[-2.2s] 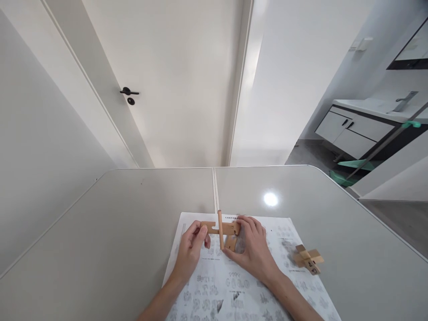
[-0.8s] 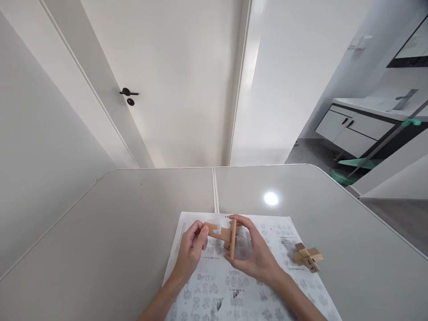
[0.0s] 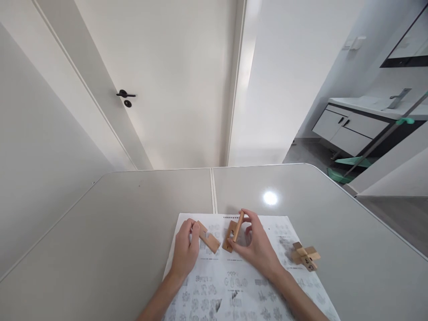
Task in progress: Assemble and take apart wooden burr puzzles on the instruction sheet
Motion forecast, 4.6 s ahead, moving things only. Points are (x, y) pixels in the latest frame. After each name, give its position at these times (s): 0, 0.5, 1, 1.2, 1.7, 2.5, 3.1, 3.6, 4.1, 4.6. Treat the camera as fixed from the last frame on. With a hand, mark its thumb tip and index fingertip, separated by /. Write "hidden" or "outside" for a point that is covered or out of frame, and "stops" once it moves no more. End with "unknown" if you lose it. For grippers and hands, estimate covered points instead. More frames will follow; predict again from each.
flat notched wooden slat: (208, 237) (213, 249) (215, 253) (216, 253) (197, 239) (178, 230) stops
flat slotted wooden slat: (238, 226) (233, 233) (230, 241) (225, 243) (208, 227) (191, 217) stops
flat notched wooden slat: (230, 237) (230, 237) (221, 246) (219, 249) (202, 233) (184, 223) stops
thick notched wooden bar: (306, 257) (306, 257) (306, 257) (306, 257) (306, 257) (306, 257) (306, 257) (306, 257) (293, 249) (238, 229)
thick notched wooden bar: (308, 260) (308, 260) (308, 260) (308, 260) (308, 260) (308, 260) (308, 260) (308, 260) (296, 255) (241, 234)
thick notched wooden bar: (301, 251) (301, 251) (301, 251) (301, 251) (301, 251) (301, 251) (301, 251) (301, 251) (290, 244) (235, 224)
left hand: (197, 222)/(196, 237) (207, 232)/(205, 240) (231, 266)/(225, 228) (233, 272)/(226, 228) (211, 236)/(206, 216) (215, 244)/(219, 232) (227, 258)/(231, 231) (230, 264)/(233, 233) (229, 261)/(234, 232) (224, 251)/(227, 226)
right hand: (233, 239)/(241, 212) (230, 251)/(230, 216) (232, 259)/(226, 223) (228, 261)/(222, 224) (232, 238)/(226, 225) (235, 229)/(231, 230) (250, 238)/(245, 239) (308, 258)/(308, 242) (288, 256)/(289, 241) (238, 237)/(237, 224)

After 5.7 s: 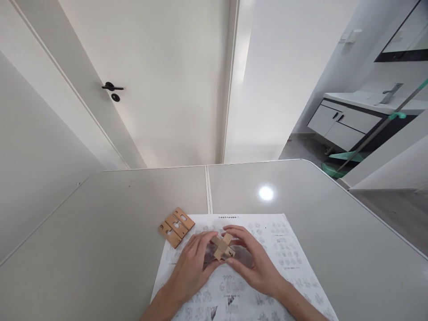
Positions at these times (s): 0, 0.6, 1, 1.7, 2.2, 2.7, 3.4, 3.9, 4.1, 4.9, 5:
thick notched wooden bar: (223, 246) (220, 244) (223, 245) (223, 246) (222, 245) (221, 246) (224, 250) (226, 266) stops
thick notched wooden bar: (228, 251) (225, 246) (227, 248) (227, 249) (227, 248) (227, 249) (227, 252) (231, 262) stops
thick notched wooden bar: (219, 243) (216, 240) (218, 242) (219, 243) (218, 243) (218, 243) (216, 247) (220, 261) (221, 263) stops
left hand: (221, 257)/(219, 235) (219, 256)/(213, 234) (221, 259)/(215, 236) (223, 260)/(216, 237) (223, 259)/(215, 237) (222, 260)/(214, 239) (228, 266)/(218, 231) (233, 289)/(230, 247) (233, 293)/(232, 249) (235, 296)/(234, 250) (235, 297)/(233, 249)
right hand: (230, 257)/(227, 234) (253, 227)/(257, 240) (253, 230)/(259, 242) (252, 231)/(258, 242) (252, 231)/(258, 243) (238, 246)/(235, 249) (232, 254)/(229, 255) (233, 271)/(227, 279) (232, 275)/(230, 280) (233, 277)/(230, 284) (232, 280)/(231, 281)

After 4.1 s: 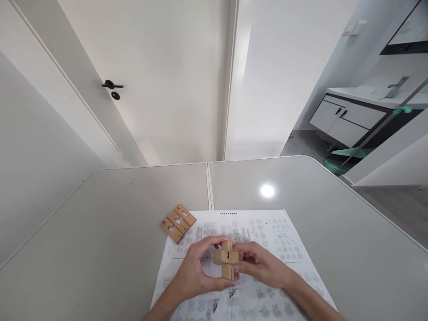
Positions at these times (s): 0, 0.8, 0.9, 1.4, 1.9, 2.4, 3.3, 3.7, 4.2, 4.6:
thick notched wooden bar: (227, 261) (228, 263) (227, 262) (230, 260) (224, 253) (217, 243) (219, 247) (227, 256) (220, 250) (222, 252)
thick notched wooden bar: (233, 258) (234, 260) (233, 259) (232, 256) (231, 248) (231, 246) (238, 258) stops
thick notched wooden bar: (222, 257) (223, 258) (222, 258) (225, 254) (220, 242) (216, 235) (221, 238) (226, 246) (229, 241) (239, 232)
left hand: (234, 286)/(232, 244) (236, 289)/(234, 245) (236, 289)/(233, 243) (239, 284)/(231, 239) (233, 267)/(225, 234) (219, 249)/(215, 227) (224, 258)/(219, 229) (236, 276)/(229, 236) (225, 263)/(222, 230) (227, 266)/(225, 241)
right hand: (233, 269)/(231, 274) (234, 270)/(230, 278) (232, 273)/(232, 275) (234, 255)/(238, 254) (230, 256)/(226, 240) (232, 248)/(229, 241) (234, 254)/(228, 242) (232, 256)/(227, 250) (237, 251)/(240, 262) (239, 238)/(249, 246)

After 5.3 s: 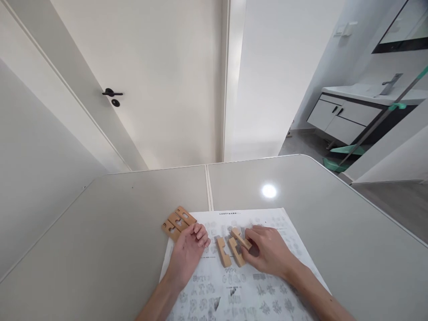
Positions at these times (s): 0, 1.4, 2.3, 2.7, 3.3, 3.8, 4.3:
thick notched wooden bar: (223, 251) (223, 251) (223, 251) (213, 251) (210, 257) (205, 260) (165, 291)
thick notched wooden bar: (237, 252) (237, 252) (225, 253) (220, 251) (216, 252) (212, 260) (172, 290)
thick notched wooden bar: (241, 240) (234, 248) (233, 251) (227, 248) (222, 249) (219, 258) (181, 291)
left hand: (196, 224)/(194, 236) (198, 227)/(189, 242) (190, 221)/(191, 234) (220, 251)/(218, 241) (229, 263)/(226, 237) (224, 265)/(223, 243) (185, 282)/(182, 264)
right hand: (246, 246)/(256, 250) (237, 259)/(245, 260) (229, 271)/(238, 260) (228, 265)/(232, 256) (230, 257)/(225, 252) (230, 259)/(224, 246) (232, 259)/(227, 250)

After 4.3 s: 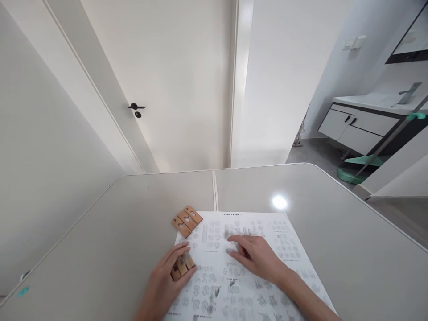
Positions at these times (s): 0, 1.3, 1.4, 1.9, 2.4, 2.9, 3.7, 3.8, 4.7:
thick notched wooden bar: (175, 270) (168, 246) stops
thick notched wooden bar: (181, 265) (173, 239) stops
thick notched wooden bar: (189, 260) (178, 233) stops
left hand: (191, 266)/(189, 251) (216, 251)/(216, 236) (214, 251)/(215, 236) (228, 258)/(227, 230) (228, 258)/(227, 230) (237, 255)/(231, 226) (208, 227)/(198, 210) (208, 228)/(199, 212) (204, 218)/(195, 207)
right hand: (233, 252)/(229, 244) (234, 244)/(231, 220) (234, 244)/(232, 219) (234, 243)/(230, 221) stops

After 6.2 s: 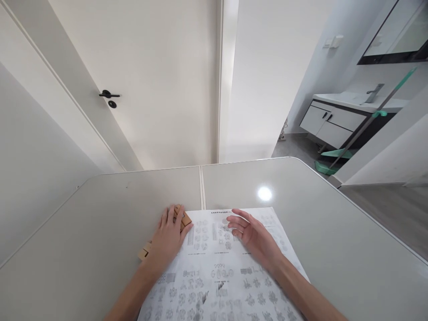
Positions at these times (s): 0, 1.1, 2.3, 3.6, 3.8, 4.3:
flat notched wooden slat: hidden hidden (201, 234) (216, 231) (220, 232) (220, 233)
flat slotted wooden slat: (184, 217) (217, 230) (230, 231) (233, 220) (232, 220) (230, 222)
left hand: (189, 223)/(183, 208) (222, 241)/(219, 218) (201, 238)/(206, 222) (215, 234)/(211, 249) (221, 233)/(218, 246) (220, 234)/(217, 248)
right hand: (250, 215)/(230, 211) (255, 210)/(257, 226) (231, 237)/(224, 220) (235, 224)/(229, 220) (234, 225)/(225, 215) (233, 231)/(224, 211)

